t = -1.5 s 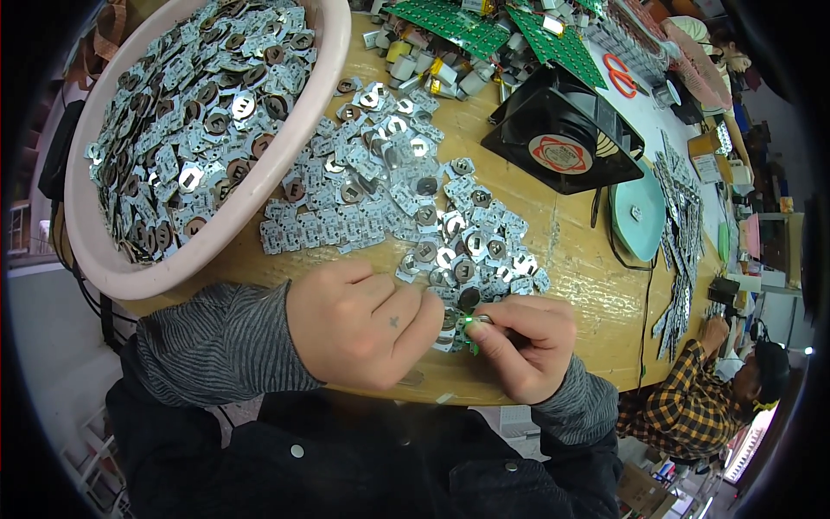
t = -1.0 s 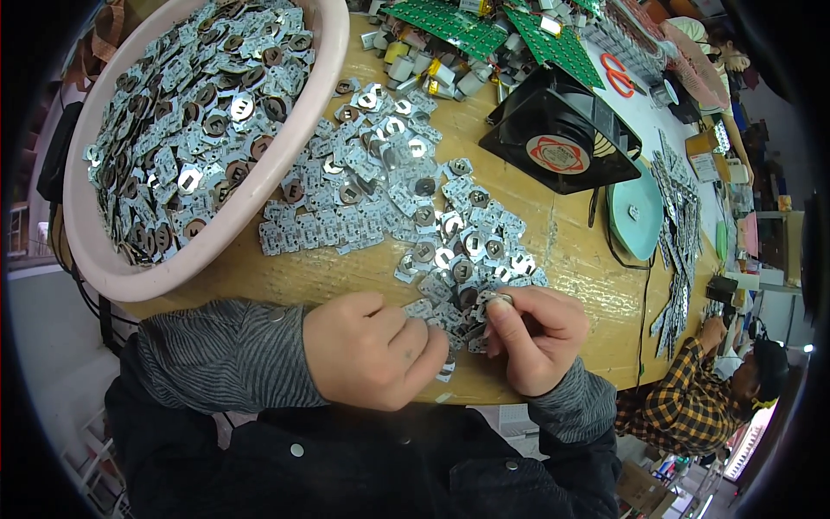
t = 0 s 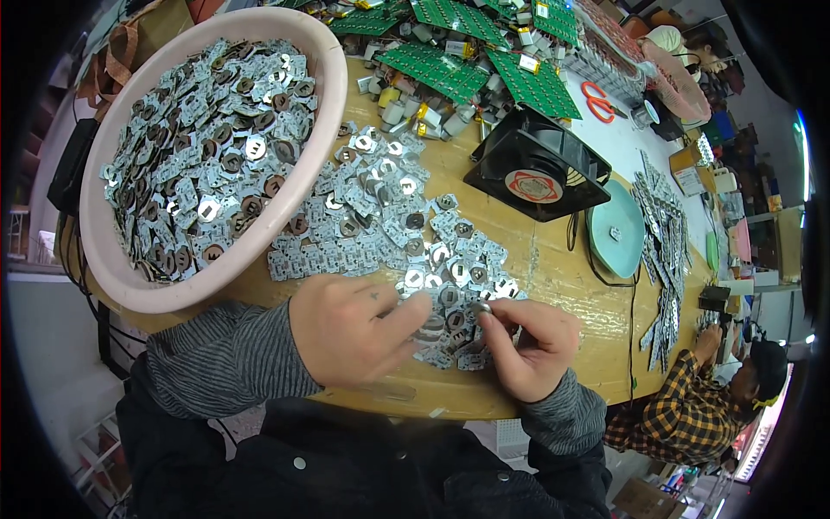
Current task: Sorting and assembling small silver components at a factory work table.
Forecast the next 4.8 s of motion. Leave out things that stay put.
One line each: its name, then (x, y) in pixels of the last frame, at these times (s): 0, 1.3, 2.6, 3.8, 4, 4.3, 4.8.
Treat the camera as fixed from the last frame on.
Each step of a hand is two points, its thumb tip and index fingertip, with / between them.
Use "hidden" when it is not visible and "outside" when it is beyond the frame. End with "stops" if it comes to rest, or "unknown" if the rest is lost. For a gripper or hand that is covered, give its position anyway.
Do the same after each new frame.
strip of small silver circuit boards: (421, 332) (431, 326) (397, 345) (429, 355) (427, 347) (421, 337) hidden
silver coin cell battery: (484, 308) (478, 332) (463, 336) hidden hidden (456, 337) (456, 334)
left hand: (396, 343)/(415, 304) (405, 325)/(415, 301) (381, 342)/(391, 331) (403, 355)/(399, 333) (403, 353)/(404, 326) (407, 349)/(402, 322) (399, 349)/(414, 325)
right hand: (487, 316)/(489, 303) (472, 340)/(479, 333) (457, 342)/(462, 346) (449, 355)/(449, 332) (447, 358)/(445, 338) (456, 345)/(459, 338) (452, 341)/(452, 343)

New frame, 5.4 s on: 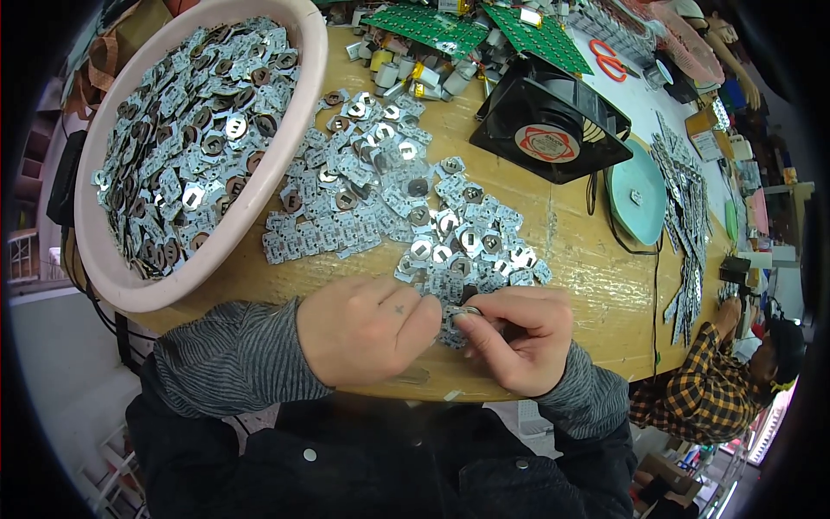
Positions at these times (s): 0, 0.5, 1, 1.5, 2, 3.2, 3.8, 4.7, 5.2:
strip of small silver circuit boards: hidden (432, 304) (420, 294) (422, 287) (427, 308) (441, 308) (414, 290) (430, 332) (429, 326)
silver coin cell battery: (468, 311) (489, 278) (493, 271) (491, 296) (488, 310) (476, 318) (496, 308) (473, 319) (474, 293)
small silver LED circuit board: hidden hidden hidden hidden hidden hidden (484, 306) (462, 328) hidden
left hand: (407, 328)/(420, 303) (395, 310)/(427, 277) (408, 313)/(426, 276) (411, 305)/(423, 271) (420, 330)/(426, 297) (417, 318)/(427, 288) (404, 307)/(409, 278) (390, 338)/(416, 310) (391, 332)/(413, 304)
right hand: (463, 318)/(464, 315) (493, 284)/(481, 277) (491, 280)/(495, 272) (493, 302)/(488, 290) (485, 318)/(479, 305) (470, 322)/(476, 304) (487, 313)/(485, 306) (466, 331)/(457, 332) (479, 305)/(466, 304)

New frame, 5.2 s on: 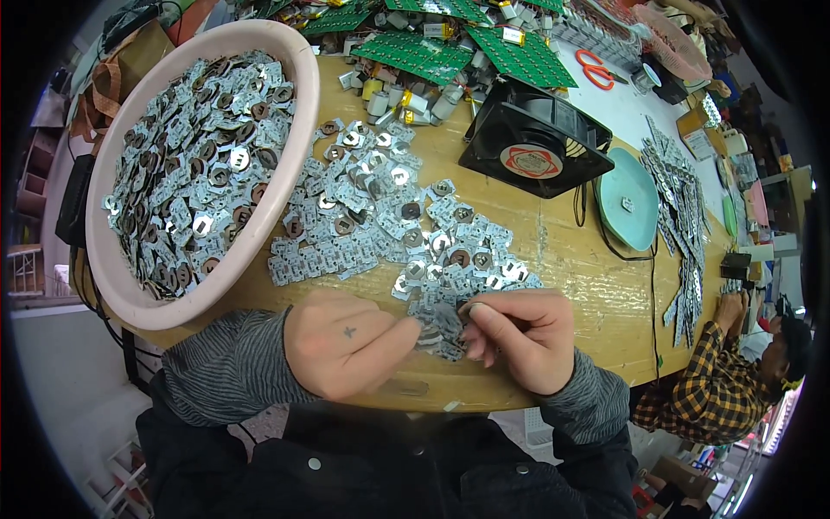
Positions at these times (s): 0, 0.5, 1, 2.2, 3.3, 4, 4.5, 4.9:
strip of small silver circuit boards: (425, 340) (432, 352) (435, 353) (434, 351) hidden (435, 351) (440, 344) (443, 342)
silver coin cell battery: (468, 308) (458, 350) (456, 353) (474, 341) (473, 328) (463, 351) stops
left hand: (390, 346)/(409, 320) (405, 354)/(419, 331) (409, 360)/(423, 336) (400, 356)/(420, 331) (402, 354)/(413, 333) (416, 358)/(420, 330) (419, 354)/(421, 326) (423, 363)/(428, 334)
right hand: (473, 319)/(461, 318) (458, 356)/(448, 334) (455, 356)/(446, 332) (468, 348)/(467, 348) (468, 341)/(463, 342) (462, 357)/(453, 334) (456, 351)/(454, 333) (459, 347)/(463, 333)

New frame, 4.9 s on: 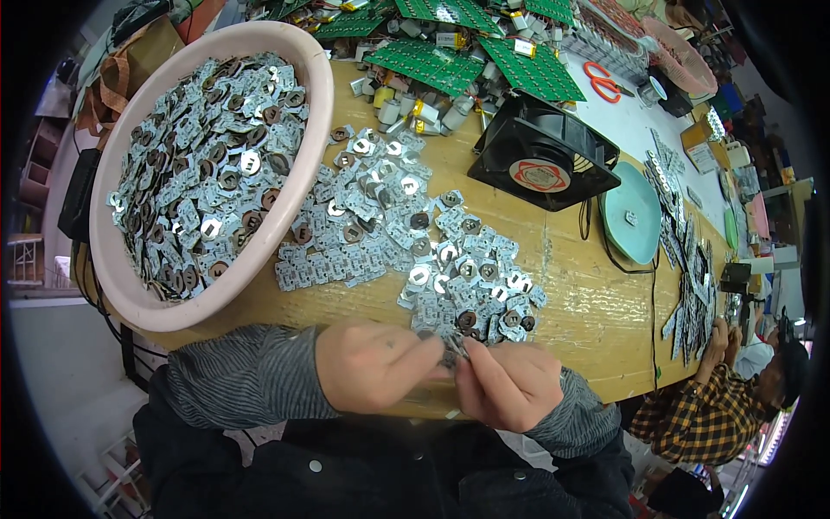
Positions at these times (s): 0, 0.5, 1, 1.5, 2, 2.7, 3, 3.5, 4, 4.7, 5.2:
strip of small silver circuit boards: (445, 350) (404, 373) (404, 375) (403, 380) (403, 384) (422, 363) (431, 366) (433, 363) (436, 345) (428, 356) (429, 358)
silver coin cell battery: (466, 357) (466, 356) (464, 363) (462, 360) (461, 363) (470, 321) (447, 370) (442, 363) (462, 347) (475, 345) (466, 357)
small silver LED circuit board: (456, 348) (453, 366) (451, 374) (449, 372) (448, 374) hidden hidden hidden hidden hidden hidden
small silver LED circuit board: hidden hidden hidden hidden hidden hidden hidden hidden hidden (460, 352) (453, 369)
left hand: (425, 371)/(430, 342) (430, 391)/(427, 369) (425, 384)/(431, 372) (414, 384)/(425, 377) (423, 389)/(414, 380) (423, 372)/(399, 355) (425, 384)/(411, 363) (428, 383)/(421, 354) (418, 357)/(433, 329) (418, 364)/(431, 335) (423, 386)/(434, 359)
right hand: (461, 356)/(465, 343) (462, 365)/(460, 371) (460, 369)/(457, 377) (459, 370)/(458, 376) (458, 372)/(457, 380) (469, 335)/(471, 328) (455, 372)/(447, 356) (441, 368)/(443, 343) (467, 351)/(462, 336) (475, 350)/(470, 352) (464, 365)/(464, 376)

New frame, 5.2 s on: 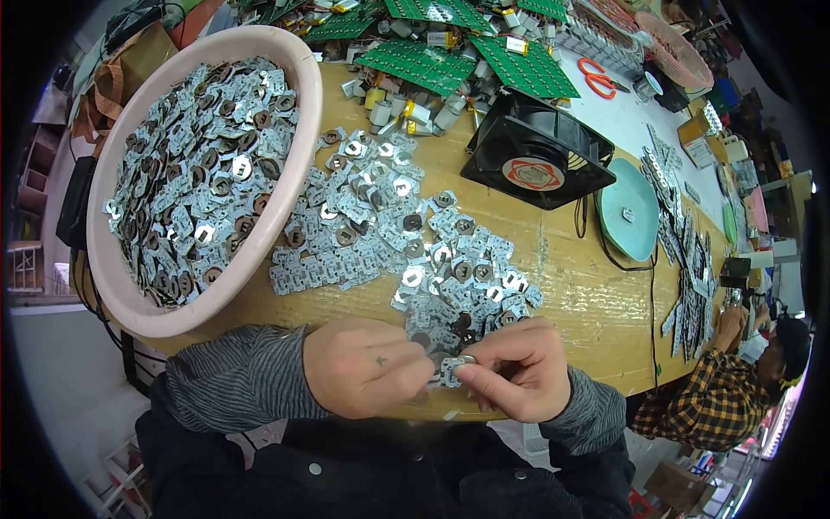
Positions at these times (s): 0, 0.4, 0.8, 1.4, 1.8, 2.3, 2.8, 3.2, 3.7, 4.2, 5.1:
strip of small silver circuit boards: (426, 361) (427, 363) (427, 364) (431, 376) (425, 374) (436, 361) (435, 354) (419, 357) (397, 360) (400, 367) hidden
silver coin cell battery: (464, 359) (467, 356) (468, 332) (456, 375) (441, 379) (456, 363) (472, 350) (469, 360) (461, 361) (460, 366) (466, 332)
small silver LED circuit board: hidden hidden hidden hidden hidden hidden (461, 352) (456, 372) stops
left hand: (422, 388)/(431, 362) (419, 383)/(429, 362) (416, 374)/(425, 349) (419, 389)/(427, 362) (424, 388)/(430, 354) (412, 366)/(432, 341) (408, 358)/(426, 335) (402, 366)/(429, 346) (402, 368)/(424, 349) (402, 369)/(420, 355) (403, 358)/(415, 337)
right hand: (462, 367)/(463, 378) (461, 368)/(457, 375) (468, 343)/(465, 333) (450, 384)/(457, 366) (449, 381)/(451, 366) (455, 368)/(461, 354) (464, 356)/(469, 351) (459, 370)/(465, 373) (455, 369)/(461, 375) (453, 376)/(462, 380) (464, 336)/(469, 340)

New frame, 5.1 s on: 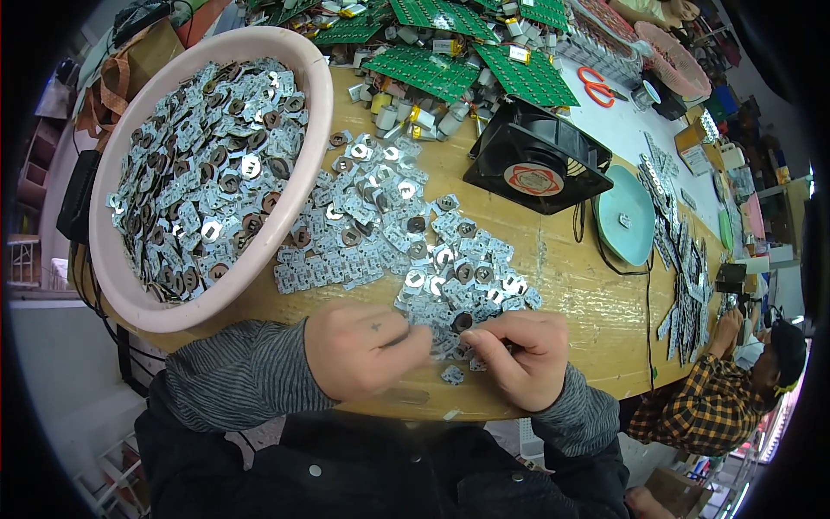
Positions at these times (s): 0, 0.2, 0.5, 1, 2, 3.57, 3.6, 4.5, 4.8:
strip of small silver circuit boards: hidden hidden hidden (429, 337) (420, 338) (405, 356) (406, 358) (402, 343) (437, 360)
silver coin cell battery: (467, 332) (465, 341) (472, 334) (469, 337) (461, 342) (472, 346) (471, 348) (473, 318) (450, 362)
left hand: (404, 358)/(417, 336) (408, 355)/(413, 334) (405, 352)/(413, 330) (416, 345)/(414, 326) (423, 348)/(421, 328) (407, 364)/(435, 345) (406, 365)/(434, 346) (401, 354)/(424, 340) (408, 359)/(430, 337)
right hand: (465, 336)/(470, 340) (466, 343)/(468, 341) (467, 338)/(469, 334) (471, 341)/(470, 338) (456, 355)/(451, 342) (468, 355)/(469, 360) (468, 356)/(469, 362) (472, 330)/(472, 324) (452, 363)/(447, 342)

